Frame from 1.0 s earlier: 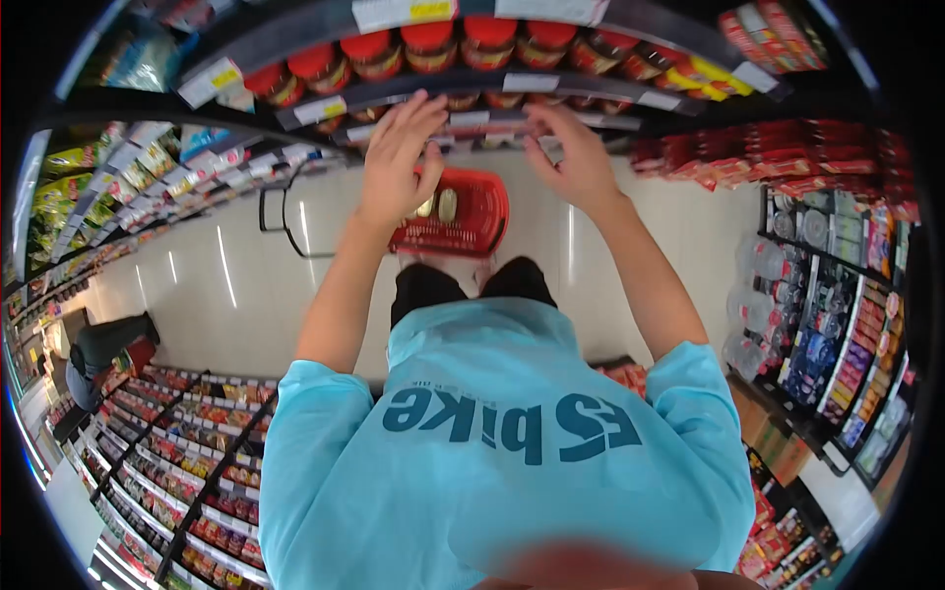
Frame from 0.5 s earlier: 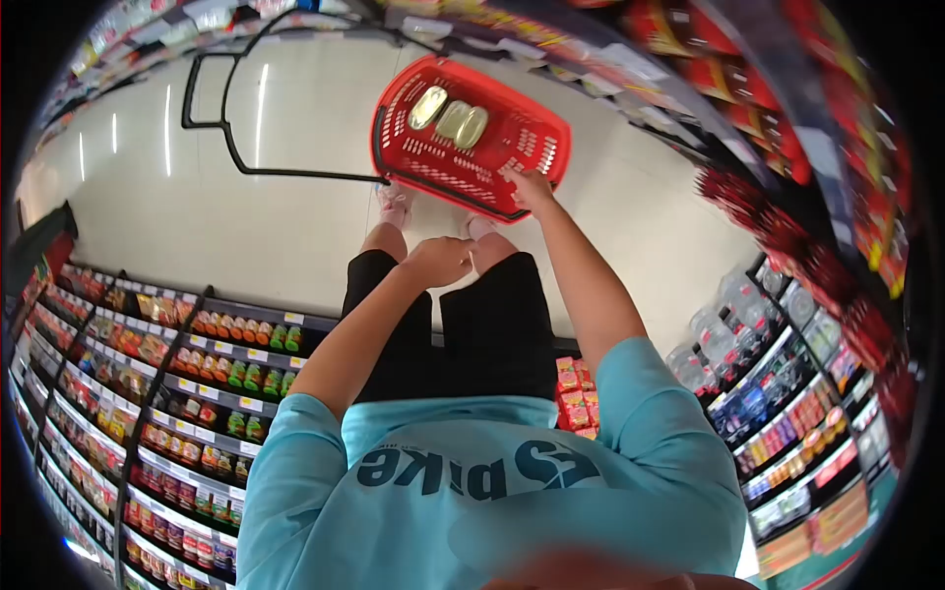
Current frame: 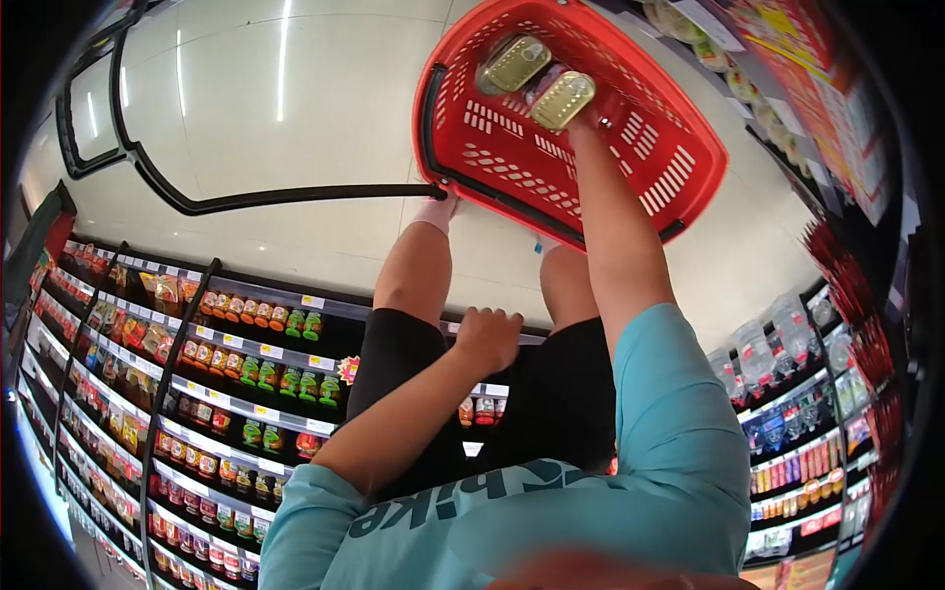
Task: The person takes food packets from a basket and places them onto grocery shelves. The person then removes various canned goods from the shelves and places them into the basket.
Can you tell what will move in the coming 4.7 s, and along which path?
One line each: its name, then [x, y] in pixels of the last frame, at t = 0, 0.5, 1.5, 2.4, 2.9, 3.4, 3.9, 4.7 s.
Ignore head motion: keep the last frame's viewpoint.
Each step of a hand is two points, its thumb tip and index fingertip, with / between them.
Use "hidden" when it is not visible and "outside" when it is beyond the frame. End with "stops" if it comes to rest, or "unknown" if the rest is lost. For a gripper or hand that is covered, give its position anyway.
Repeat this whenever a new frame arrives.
left hand: [510, 346]/[507, 325] [498, 337]/[495, 315] [410, 390]/[429, 387] [439, 399]/[459, 391] [427, 428]/[446, 419] [397, 434]/[415, 429] [384, 407]/[404, 406] [382, 397]/[400, 397]

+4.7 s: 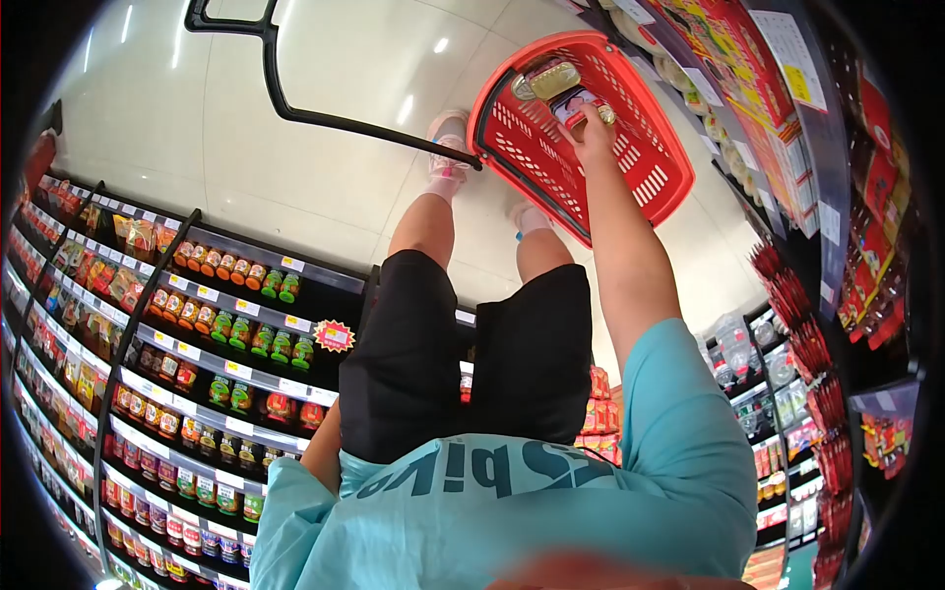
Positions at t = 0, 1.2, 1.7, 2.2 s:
left hand: [382, 346]/[395, 349] [335, 415]/[340, 391] [322, 419]/[323, 391] [440, 341]/[446, 295]

